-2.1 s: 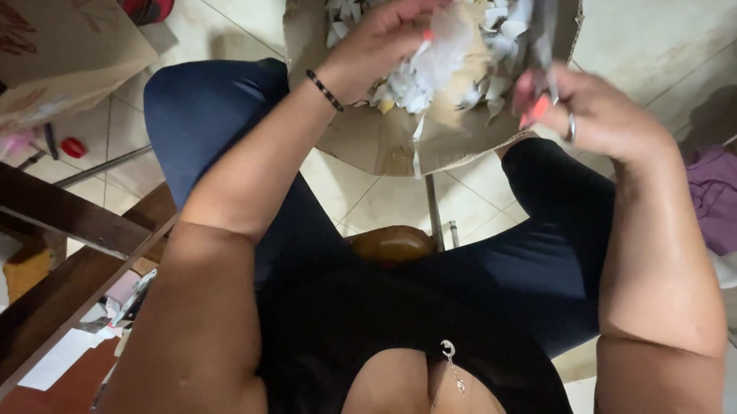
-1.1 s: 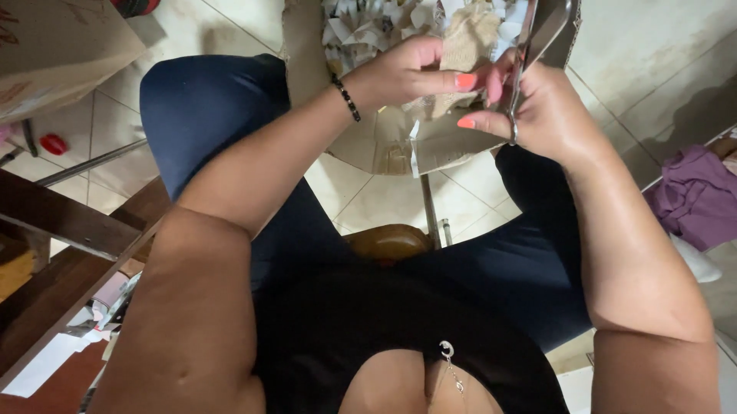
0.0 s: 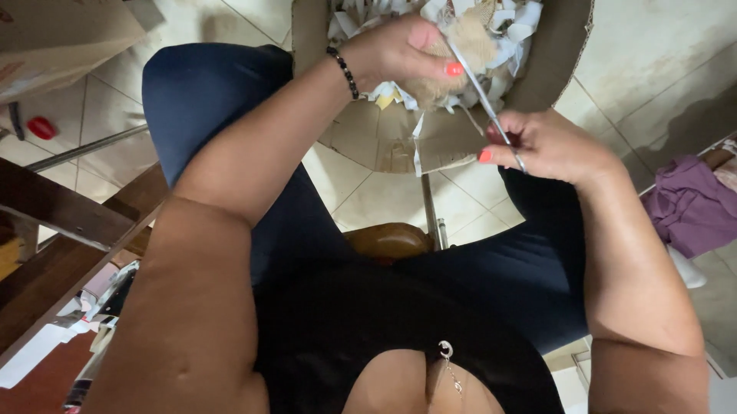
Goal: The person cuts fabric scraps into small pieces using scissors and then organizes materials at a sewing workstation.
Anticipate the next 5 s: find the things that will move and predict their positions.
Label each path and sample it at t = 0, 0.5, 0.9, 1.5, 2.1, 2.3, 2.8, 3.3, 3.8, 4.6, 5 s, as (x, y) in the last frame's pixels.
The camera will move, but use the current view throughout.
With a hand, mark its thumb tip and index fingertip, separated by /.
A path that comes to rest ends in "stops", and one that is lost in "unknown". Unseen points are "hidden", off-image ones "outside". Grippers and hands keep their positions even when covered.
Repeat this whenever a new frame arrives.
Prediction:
metal scissors: (485, 101) (500, 94) (491, 95) (493, 93) (477, 110) (491, 101) (514, 98) (506, 96) (510, 93) (488, 91) (483, 98)
small burlap scrap: (461, 55) (462, 50) (448, 70) (447, 73) (461, 64) (460, 35) (473, 42) (477, 64) (469, 27) (463, 25) (466, 42)
left hand: (461, 75)/(461, 78) (456, 50)/(459, 45) (457, 60)/(459, 68) (456, 60)/(444, 75) (456, 54)/(461, 51) (460, 11)/outside (470, 61)/(495, 9) (479, 84)/(439, 77) (464, 38)/(470, 14) (457, 28)/(454, 26) (461, 47)/(464, 49)
right hand: (480, 157)/(499, 152) (491, 146)/(512, 147) (481, 148)/(505, 153) (484, 143)/(500, 147) (479, 161)/(511, 147) (486, 156)/(509, 151) (530, 168)/(530, 164) (519, 140)/(489, 157) (486, 134)/(506, 129) (471, 139)/(493, 145) (469, 147)/(491, 150)

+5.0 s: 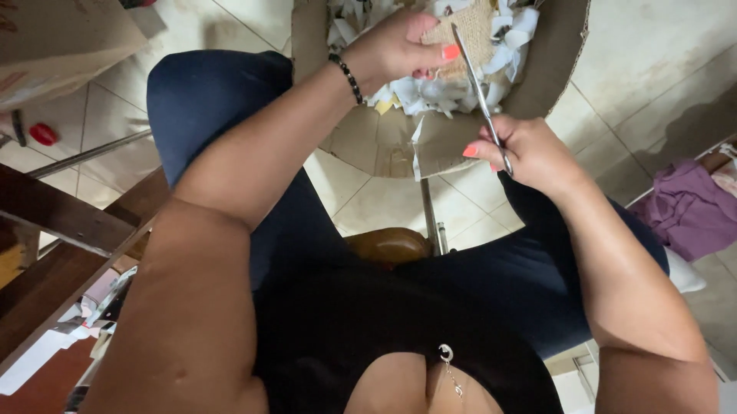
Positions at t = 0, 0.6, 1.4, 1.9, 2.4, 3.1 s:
metal scissors: (481, 101) (481, 96) (479, 100) (570, 75) (595, 61) (588, 51)
small burlap scrap: (464, 46) (459, 64) (452, 93) hidden hidden hidden
left hand: (460, 51)/(463, 53) (456, 52)/(446, 56) (457, 79)/(448, 82) (422, 112)/(420, 118) unknown
right hand: (468, 149)/(490, 153) (466, 145)/(488, 149) (465, 145)/(485, 147) (525, 93)/(543, 107) (547, 68)/(569, 91) (535, 67)/(565, 77)

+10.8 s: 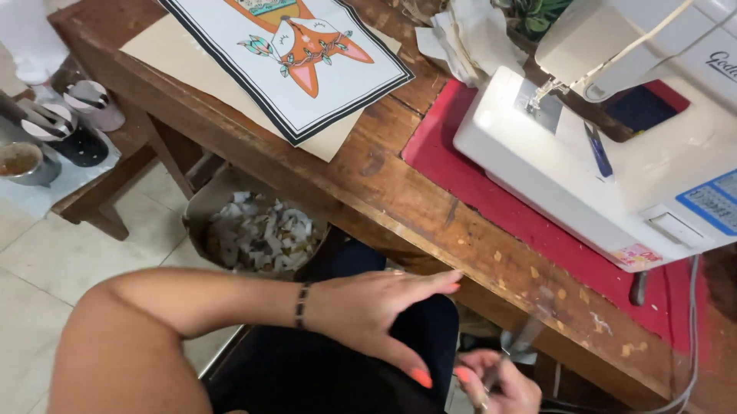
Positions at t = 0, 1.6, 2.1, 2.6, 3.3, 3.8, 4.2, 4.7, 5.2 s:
metal scissors: (509, 354) (297, 96) (297, 96) (297, 96) (335, 88) (293, 157) (246, 235) (257, 272) (253, 263)
large frayed burlap piece: hidden hidden (470, 156) (457, 222) (189, 268) (233, 228) (241, 266) (212, 294) (265, 230)
stack of white and beige fabric pieces: hidden hidden (525, 70) (460, 95) (362, 133) stops
right hand: (457, 368)/(465, 362) (456, 221)/(451, 211) (496, 140)/(541, 118) (498, 202)/(497, 197) (372, 68)/(353, 61) (401, 45)/(411, 51) (343, 179)/(299, 195) (252, 296)/(245, 280) (260, 295)/(249, 282)

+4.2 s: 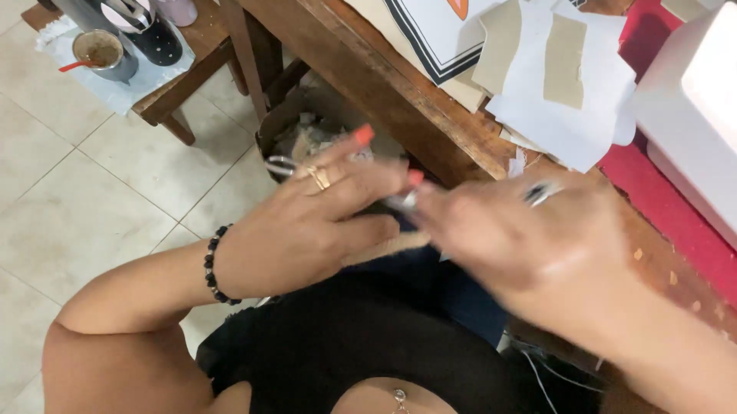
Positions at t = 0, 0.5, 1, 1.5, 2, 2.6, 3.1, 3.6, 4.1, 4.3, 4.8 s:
metal scissors: (363, 190) (338, 211) (332, 201) (358, 188) (357, 184) (368, 187) (358, 196) (357, 197) (369, 198) (365, 204) (360, 200)
large frayed burlap piece: (391, 245) (317, 242) (357, 174) (331, 188) (329, 176) (324, 172) (325, 160) (318, 151) (319, 154) (326, 149) (330, 154)
left hand: (396, 229)/(383, 228) (330, 197)/(339, 196) (330, 172)/(337, 170) (329, 173)/(327, 179) (344, 166)/(334, 172) (326, 159)/(320, 161) (326, 162)/(315, 159) (341, 161)/(323, 156) (336, 164)/(327, 160) (340, 157)/(335, 156) (339, 166)/(335, 170)
right hand: (521, 159)/(445, 162) (343, 243)/(335, 224) (347, 240)/(335, 225) (354, 211)/(358, 216) (353, 209)/(364, 212) (366, 202)/(373, 212) (360, 204)/(357, 225) (352, 215)/(361, 220) (362, 217)/(370, 219) (358, 223)/(367, 220) (353, 224)/(366, 225)

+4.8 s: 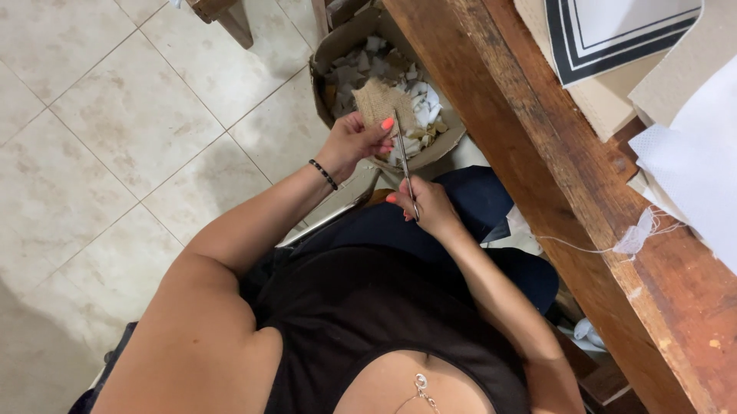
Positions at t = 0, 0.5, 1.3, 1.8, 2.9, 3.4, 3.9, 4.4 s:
metal scissors: (405, 164) (416, 158) (415, 161) (412, 163) (408, 165) (408, 158) (446, 162) (455, 184)
large frayed burlap piece: (383, 107) (387, 115) (405, 129) (396, 138) hidden hidden hidden hidden
stack of white and beige fabric pieces: (691, 138) (691, 138) (691, 138) (691, 138) (691, 138) (691, 138) (691, 138) outside
left hand: (390, 125)/(385, 127) (398, 134)/(393, 137) (395, 130)/(387, 139) (391, 145)/(386, 150) (397, 118)/(399, 140) (395, 116)/(386, 147) (496, 206)/(452, 198) (703, 87)/outside
right hand: (388, 196)/(403, 199) (397, 187)/(410, 195) (403, 197)/(418, 196) (397, 195)/(414, 196) (391, 186)/(399, 195) (393, 179)/(397, 187) (425, 174)/(425, 197) (438, 180)/(437, 207)

